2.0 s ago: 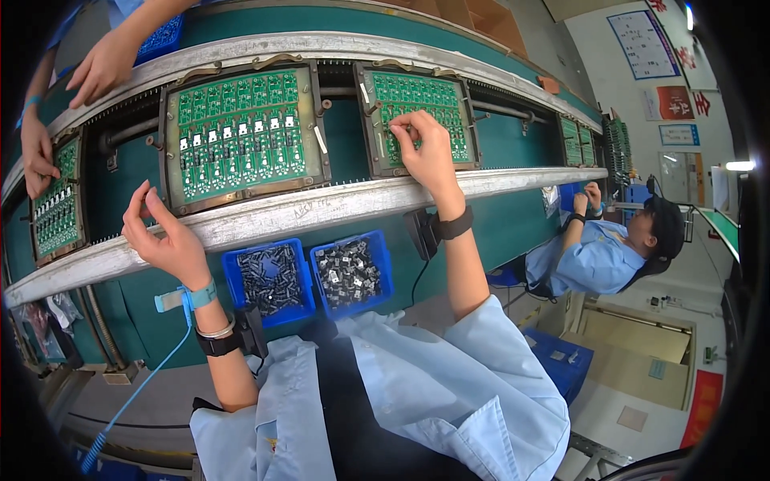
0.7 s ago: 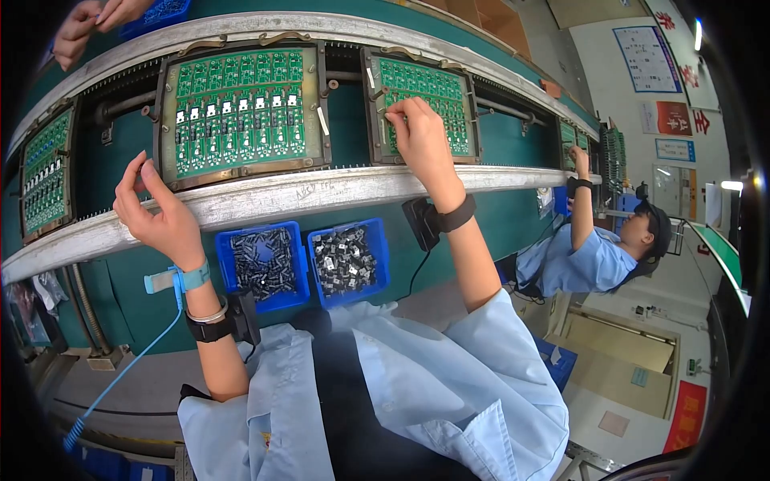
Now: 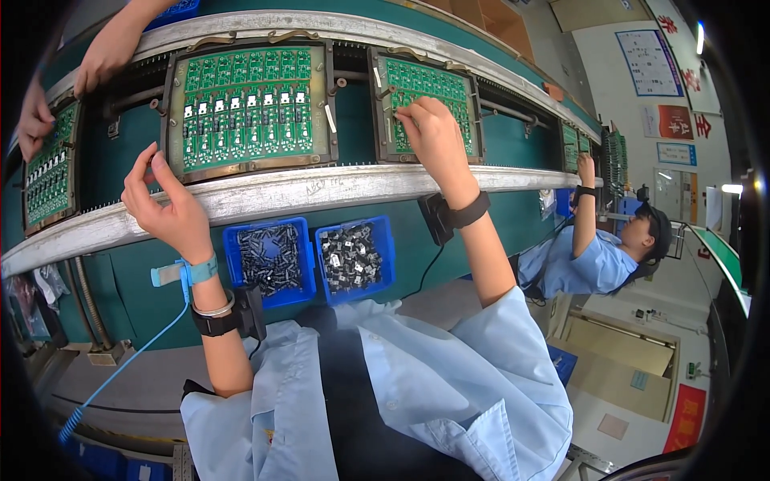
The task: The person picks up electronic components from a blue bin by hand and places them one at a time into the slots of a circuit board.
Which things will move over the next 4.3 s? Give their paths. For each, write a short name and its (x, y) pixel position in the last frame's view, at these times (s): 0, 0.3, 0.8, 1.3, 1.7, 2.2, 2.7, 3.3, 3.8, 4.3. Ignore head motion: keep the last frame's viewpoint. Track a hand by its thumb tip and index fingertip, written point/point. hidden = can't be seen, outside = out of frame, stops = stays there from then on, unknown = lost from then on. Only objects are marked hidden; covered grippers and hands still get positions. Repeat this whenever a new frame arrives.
small black capacitor: hidden hidden hidden hidden hidden hidden (358, 192) (406, 111) (402, 115) (397, 116)
left hand: (159, 155)/(156, 145) (163, 155)/(159, 144) (178, 143)/(176, 133) (151, 118)/(149, 112) (224, 112)/(221, 92) (209, 183)/(203, 163) (360, 193)/(354, 188) (285, 268)/(281, 263) (291, 258)/(288, 266) (167, 167)/(178, 181)
right hand: (402, 116)/(404, 112) (401, 121)/(405, 120) (409, 133)/(407, 127) unknown

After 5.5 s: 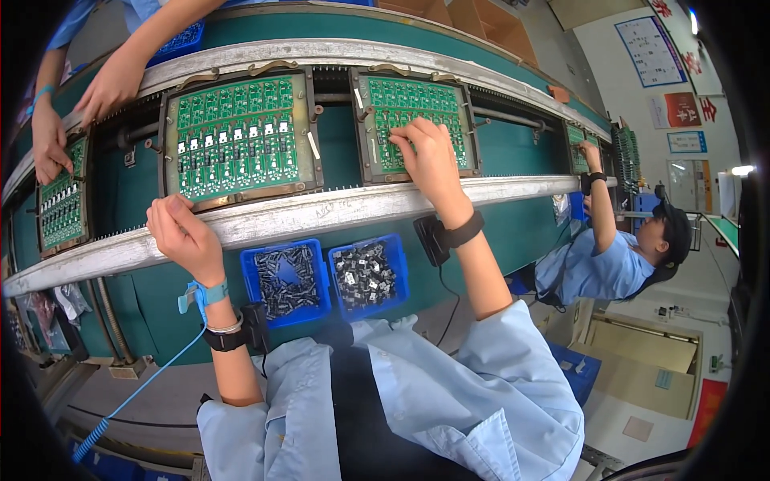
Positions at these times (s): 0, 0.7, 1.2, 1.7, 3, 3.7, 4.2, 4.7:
small black capacitor: hidden hidden hidden (340, 196) (456, 150) (418, 123) (406, 132) (405, 133)
left hand: (171, 196)/(184, 207) (173, 194)/(188, 207) (176, 192)/(190, 205) (261, 208)/(283, 225) (167, 171)/(179, 176) (212, 183)/(217, 190) stops
right hand: (395, 138)/(396, 136) (400, 137)/(398, 133) (417, 153)/(393, 135) (352, 224)/(341, 195) (457, 156)/(456, 147) (420, 123)/(419, 118) (411, 133)/(413, 129) (412, 134)/(414, 130)

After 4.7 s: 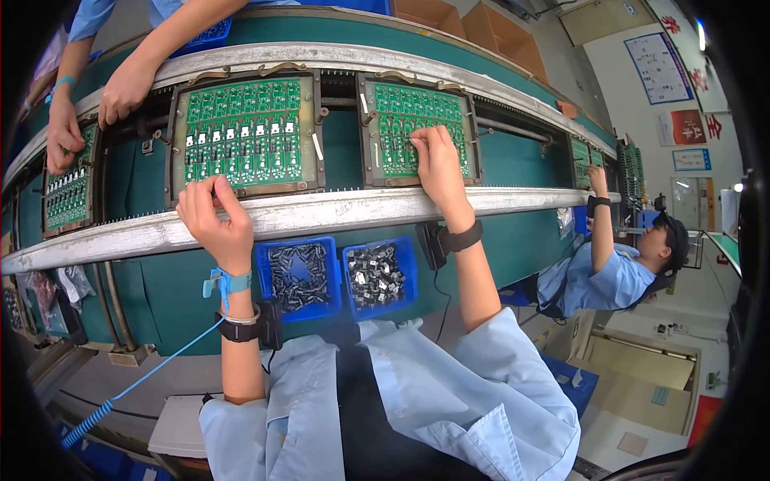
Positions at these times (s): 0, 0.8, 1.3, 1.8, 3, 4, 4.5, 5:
small black capacitor: hidden hidden hidden hidden hidden (434, 163) (432, 148) (434, 139)
right hand: (416, 141)/(418, 137) (414, 141)/(413, 137) (412, 143)/(412, 139) (417, 140)/(418, 134) (428, 167)/(412, 145) (435, 169)/(430, 156) (435, 149)/(433, 143) (434, 141)/(436, 137)

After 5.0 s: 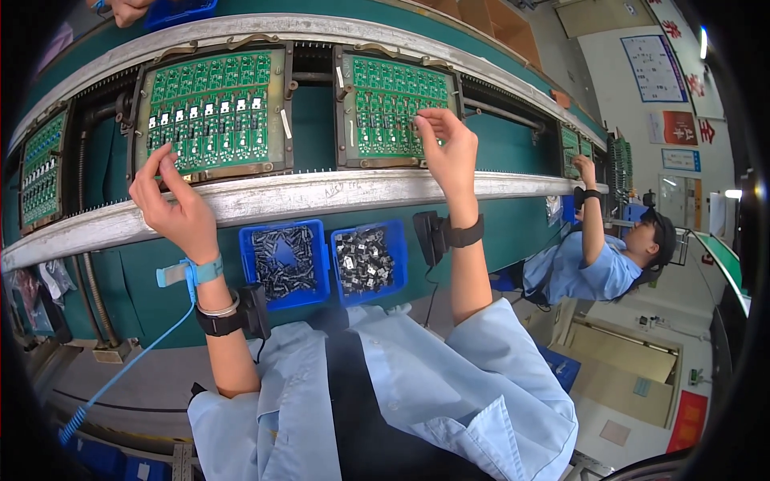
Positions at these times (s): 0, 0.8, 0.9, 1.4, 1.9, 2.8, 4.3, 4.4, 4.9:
small black capacitor: (416, 118) (403, 118) (403, 118) (399, 117) (398, 115) hidden hidden hidden hidden
small black capacitor: (173, 149) (176, 149) (177, 149) (177, 146) (179, 145) (324, 198) (411, 115) stops
left hand: (165, 159)/(167, 144) (168, 157)/(171, 142) (169, 157)/(171, 142) (170, 154)/(172, 139) (173, 154)/(175, 139) (312, 205)/(294, 165) (297, 242)/(298, 259) (306, 240)/(302, 263) (332, 157)/(327, 196)
right hand: (417, 120)/(419, 116) (408, 118)/(410, 116) (407, 119)/(409, 116) (405, 118)/(407, 114) (405, 119)/(404, 116) (371, 190)/(353, 160) (419, 116)/(417, 113) stops

